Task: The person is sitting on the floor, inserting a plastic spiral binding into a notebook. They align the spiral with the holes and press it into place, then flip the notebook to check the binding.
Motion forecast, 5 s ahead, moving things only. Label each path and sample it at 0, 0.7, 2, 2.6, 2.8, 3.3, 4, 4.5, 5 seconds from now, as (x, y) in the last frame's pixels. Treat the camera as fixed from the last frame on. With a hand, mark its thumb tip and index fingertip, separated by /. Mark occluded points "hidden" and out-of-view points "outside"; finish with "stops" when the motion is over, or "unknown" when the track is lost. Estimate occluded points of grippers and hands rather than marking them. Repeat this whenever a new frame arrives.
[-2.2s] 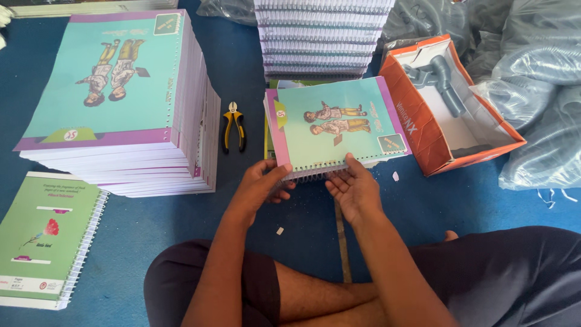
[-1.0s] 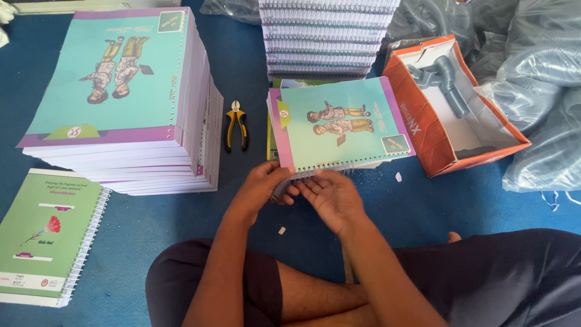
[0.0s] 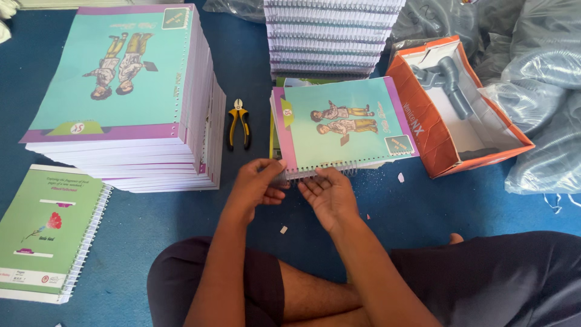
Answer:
left hand: (285, 162)/(281, 165) (297, 174)/(286, 165) (293, 168)/(281, 164) (293, 178)/(281, 157) (286, 162)/(284, 166) (286, 164)/(285, 168) (292, 175)/(277, 156) (283, 181)/(290, 188) (295, 161)/(298, 172)
right hand: (319, 164)/(316, 164) (364, 164)/(346, 166) (333, 165)/(332, 166) (326, 160)/(321, 175) (332, 164)/(329, 165) (364, 162)/(344, 167) (356, 153)/(344, 165) (353, 151)/(343, 166) (356, 163)/(349, 158)

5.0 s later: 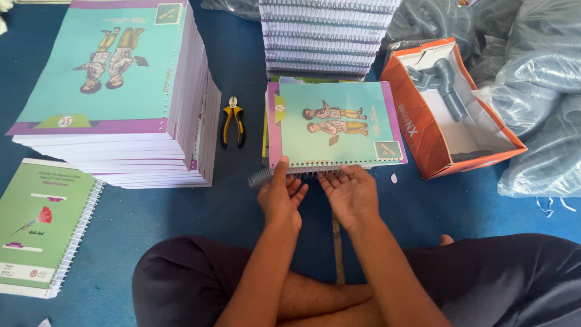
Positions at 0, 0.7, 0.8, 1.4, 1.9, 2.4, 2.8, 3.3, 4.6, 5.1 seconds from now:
left hand: (284, 160)/(287, 171) (285, 158)/(289, 169) (287, 161)/(292, 166) (280, 160)/(284, 164) (282, 154)/(279, 161) (287, 165)/(279, 168) (280, 163)/(286, 158) (278, 154)/(284, 160) (287, 151)/(288, 167) (279, 164)/(282, 161)
right hand: (345, 163)/(339, 157) (335, 159)/(331, 164) (337, 154)/(331, 167) (330, 165)/(328, 160) (330, 175)/(328, 164) (328, 169)/(326, 166) (327, 164)/(326, 174) (345, 165)/(329, 167) (340, 160)/(332, 157) (344, 158)/(331, 163)

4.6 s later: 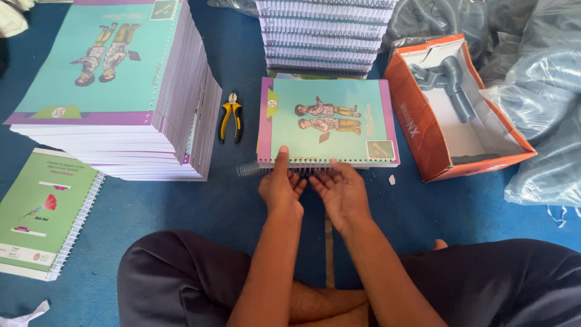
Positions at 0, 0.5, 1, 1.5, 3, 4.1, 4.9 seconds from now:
left hand: (283, 149)/(286, 165) (274, 161)/(279, 158) (272, 161)/(276, 159) (273, 148)/(284, 163) (278, 152)/(281, 166) (284, 150)/(281, 163) (271, 154)/(279, 162)
right hand: (336, 159)/(329, 156) (341, 157)/(329, 162) (340, 157)/(328, 166) (328, 169)/(329, 160) (333, 166)/(331, 160) (327, 164)/(326, 165) (349, 159)/(335, 173)

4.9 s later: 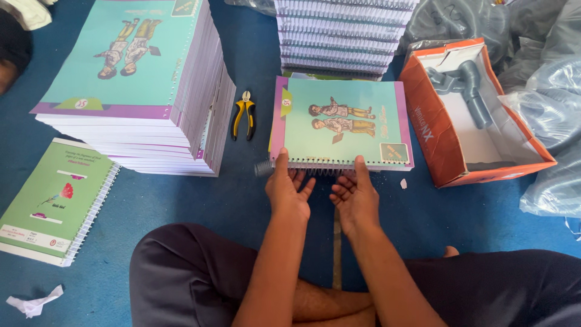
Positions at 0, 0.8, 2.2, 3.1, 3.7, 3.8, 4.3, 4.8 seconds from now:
left hand: (283, 152)/(290, 161) (285, 152)/(284, 157) (297, 155)/(293, 154) (281, 149)/(286, 162) (277, 156)/(283, 155) (280, 154)/(283, 156) (276, 157)/(281, 154) (280, 148)/(287, 148)
right hand: (361, 160)/(346, 173) (355, 159)/(346, 156) (348, 159)/(339, 162) (371, 163)/(348, 164) (367, 150)/(351, 169) (370, 151)/(351, 166) (369, 150)/(351, 169) (348, 163)/(346, 168)

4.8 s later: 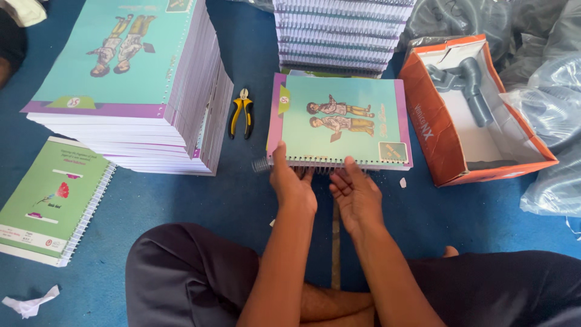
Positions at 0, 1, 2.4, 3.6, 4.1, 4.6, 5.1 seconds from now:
left hand: (280, 146)/(288, 146) (288, 144)/(295, 155) (290, 153)/(293, 147) (285, 148)/(286, 159) (278, 153)/(285, 156) (285, 139)/(292, 153) (297, 152)/(295, 154)
right hand: (349, 162)/(347, 166) (343, 155)/(341, 165) (362, 154)/(355, 165) (376, 159)/(356, 161) (377, 152)/(364, 159) (364, 162)/(359, 156) (361, 158)/(357, 153)

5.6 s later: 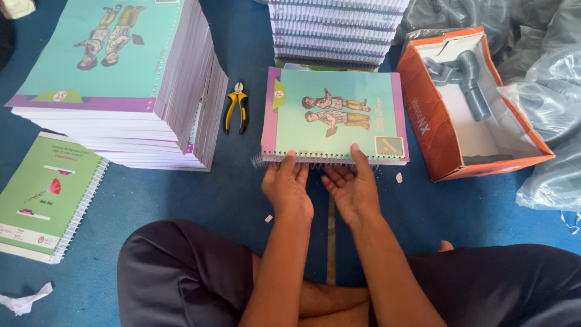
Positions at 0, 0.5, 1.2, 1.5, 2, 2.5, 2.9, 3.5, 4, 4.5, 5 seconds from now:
left hand: (290, 151)/(286, 145) (276, 151)/(284, 148) (281, 149)/(282, 153) (275, 160)/(281, 154) (277, 143)/(283, 151) (285, 147)/(287, 154) (277, 152)/(287, 146) (281, 151)/(289, 147) (279, 156)/(283, 150) (284, 138)/(294, 148) (284, 148)/(290, 155)
right hand: (356, 150)/(342, 157) (344, 149)/(338, 163) (377, 154)/(357, 165) (381, 146)/(360, 152) (356, 161)/(352, 149) (354, 159)/(353, 153) (360, 146)/(349, 164) (372, 152)/(357, 159) (384, 142)/(360, 162) (366, 162)/(363, 153) (374, 157)/(361, 149)

